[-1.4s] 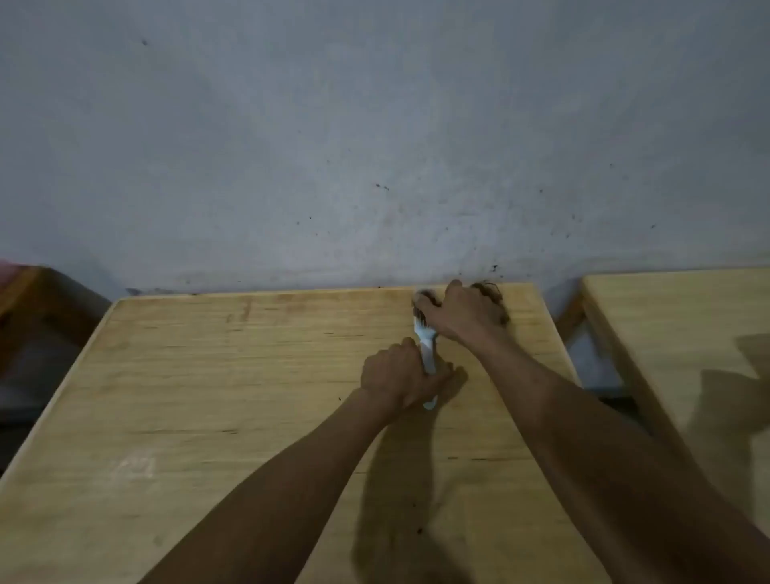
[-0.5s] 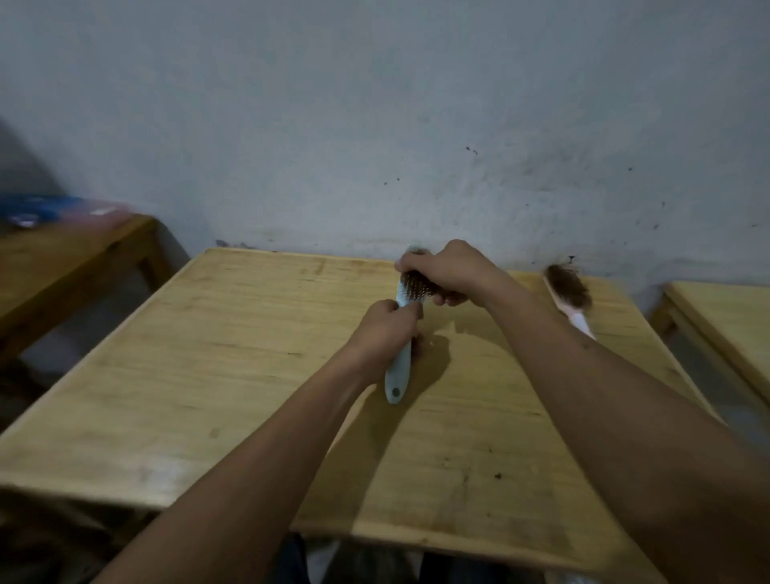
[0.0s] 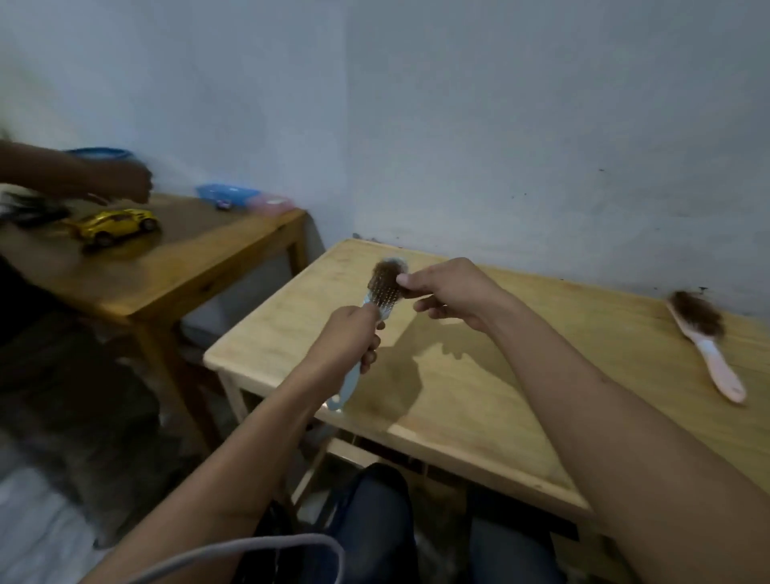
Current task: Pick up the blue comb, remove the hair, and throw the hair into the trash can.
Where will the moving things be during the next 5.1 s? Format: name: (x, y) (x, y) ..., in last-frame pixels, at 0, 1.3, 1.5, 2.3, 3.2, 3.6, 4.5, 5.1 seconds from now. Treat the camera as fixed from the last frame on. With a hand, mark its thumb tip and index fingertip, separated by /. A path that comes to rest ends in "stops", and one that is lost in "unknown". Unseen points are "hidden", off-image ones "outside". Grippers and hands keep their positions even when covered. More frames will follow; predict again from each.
light blue hairbrush: (367, 328) (57, 545) outside outside (62, 579) outside outside outside
brown hair clump: (385, 279) (66, 496) (58, 537) outside (79, 530) outside outside (16, 525)
left hand: (374, 311)/(384, 329) (33, 529)/(74, 553) (23, 576)/outside outside outside outside outside outside
right hand: (399, 282)/(404, 290) (106, 485)/(109, 487) (101, 509)/(106, 508) (166, 462)/(168, 472) (123, 517)/(131, 502) (157, 525)/(158, 539) (159, 508)/(159, 521) (139, 499)/(144, 508)

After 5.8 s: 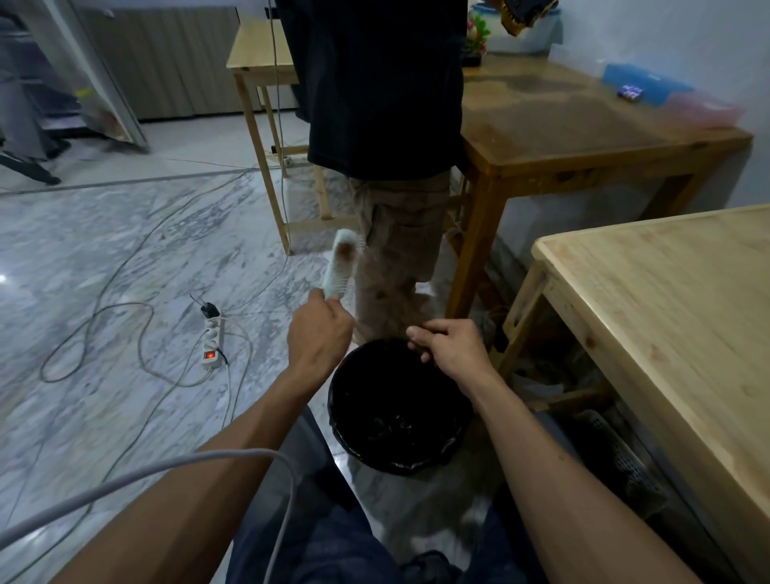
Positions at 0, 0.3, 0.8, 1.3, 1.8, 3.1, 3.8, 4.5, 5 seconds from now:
light blue hairbrush: (332, 290) (339, 284) (344, 293) (359, 296) (354, 303) (377, 298) (360, 310) (408, 255) (635, 221)
brown hair clump: (348, 260) (364, 258) (380, 289) (392, 299) (385, 354) hidden hidden hidden hidden
left hand: (330, 295)/(329, 308) (337, 292)/(332, 305) (342, 298)/(334, 311) (357, 302)/(348, 312) (351, 307)/(340, 313) (350, 324)/(365, 293) (350, 319)/(345, 311) (395, 281)/(388, 269) (613, 258)/(613, 230)
right hand: (411, 328)/(411, 332) (404, 336)/(414, 319) (417, 312)/(411, 318) (406, 302)/(400, 311) (402, 292)/(408, 280) (399, 308)/(394, 306) (394, 297)/(401, 301) (446, 226)/(443, 237) (717, 195)/(705, 209)

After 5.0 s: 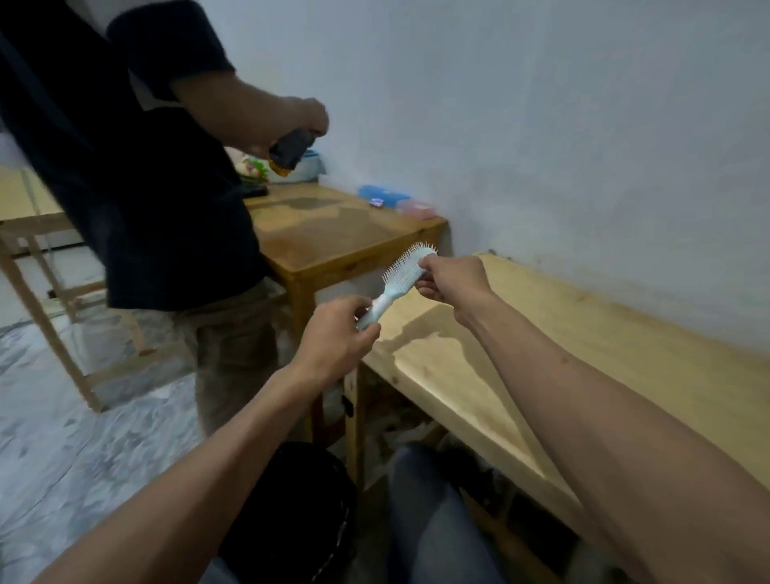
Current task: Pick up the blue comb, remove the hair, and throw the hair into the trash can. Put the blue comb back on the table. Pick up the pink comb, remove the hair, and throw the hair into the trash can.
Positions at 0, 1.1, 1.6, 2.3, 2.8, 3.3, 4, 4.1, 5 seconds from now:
light blue hairbrush: (391, 290) (588, 310) (616, 300) (601, 307) (601, 307) (601, 307) (601, 307) (601, 307) hidden
pink hairbrush: hidden outside outside outside outside (656, 331) (335, 345) (298, 363) (192, 505)
brown hair clump: hidden outside outside outside outside (666, 302) (359, 318) (323, 334) (210, 488)
left hand: (379, 319)/(375, 301) (590, 315)/(584, 306) (641, 330)/(614, 301) outside outside (655, 332)/(639, 349) (344, 329)/(334, 367) (310, 346)/(297, 384) (202, 492)/(174, 552)
right hand: (421, 266)/(420, 275) (620, 301)/(620, 307) (684, 291)/(684, 296) outside outside (685, 261)/(706, 289) (376, 294)/(379, 303) (342, 308)/(345, 316) (291, 379)/(291, 391)

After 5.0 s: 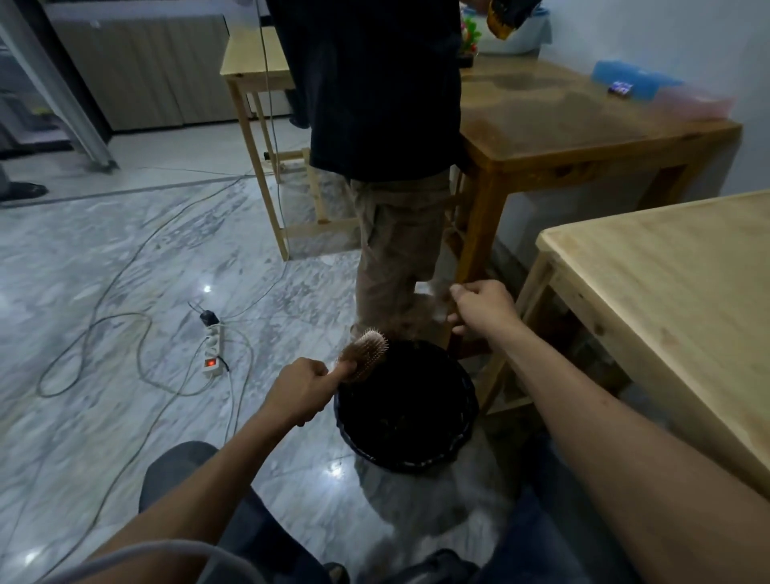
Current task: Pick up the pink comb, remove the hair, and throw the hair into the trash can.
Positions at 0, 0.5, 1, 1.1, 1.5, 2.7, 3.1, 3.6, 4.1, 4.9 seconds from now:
pink hairbrush: (345, 365) (316, 343) (357, 335) (351, 329) (308, 319) (364, 309) (352, 293) (357, 301) (378, 302) (360, 293)
brown hair clump: (360, 356) (336, 324) (383, 321) (371, 314) (323, 295) (383, 284) (374, 268) (380, 278) (400, 289) (383, 277)
left hand: (355, 358)/(325, 395) (337, 328)/(307, 370) (374, 331)/(334, 364) (363, 323)/(326, 358) (324, 300)/(306, 343) (360, 313)/(358, 320) (347, 302)/(347, 307) (353, 313)/(356, 327) (371, 315)/(372, 314) (352, 311)/(352, 310)
right hand: (456, 285)/(451, 297) (442, 321)/(439, 316) (395, 322)/(397, 331) (400, 321)/(404, 330) (430, 317)/(431, 330) (399, 319)/(404, 335) (412, 331)/(410, 307) (408, 303)/(410, 314) (394, 288)/(397, 305) (419, 341)/(433, 311)

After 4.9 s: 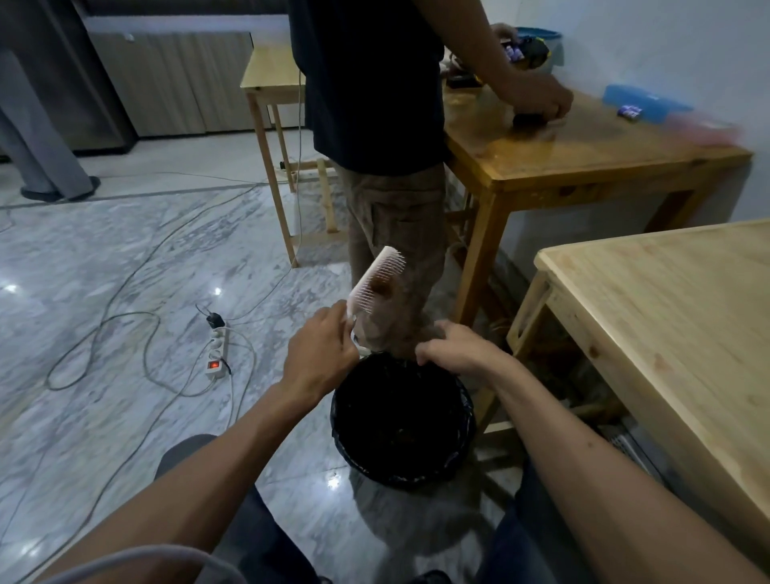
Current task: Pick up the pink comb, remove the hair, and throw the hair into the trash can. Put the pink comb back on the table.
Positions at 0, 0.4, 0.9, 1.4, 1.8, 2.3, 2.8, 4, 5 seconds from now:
pink hairbrush: (357, 303) (359, 305) (366, 309) (358, 300) (373, 307) (357, 305) (380, 309) (442, 251) outside
brown hair clump: (381, 289) (389, 298) (390, 327) (385, 320) (388, 357) (394, 381) hidden hidden hidden
left hand: (349, 321)/(349, 320) (349, 320)/(348, 321) (357, 331)/(356, 310) (357, 322)/(349, 307) (360, 334)/(355, 311) (355, 323)/(348, 305) (352, 337)/(365, 310) (426, 284)/(430, 266) outside
right hand: (415, 355)/(431, 325) (411, 334)/(411, 337) (404, 311)/(410, 302) (418, 334)/(420, 310) (407, 306)/(406, 314) (405, 312)/(416, 314) (394, 317)/(390, 323) (475, 228)/(469, 237) outside

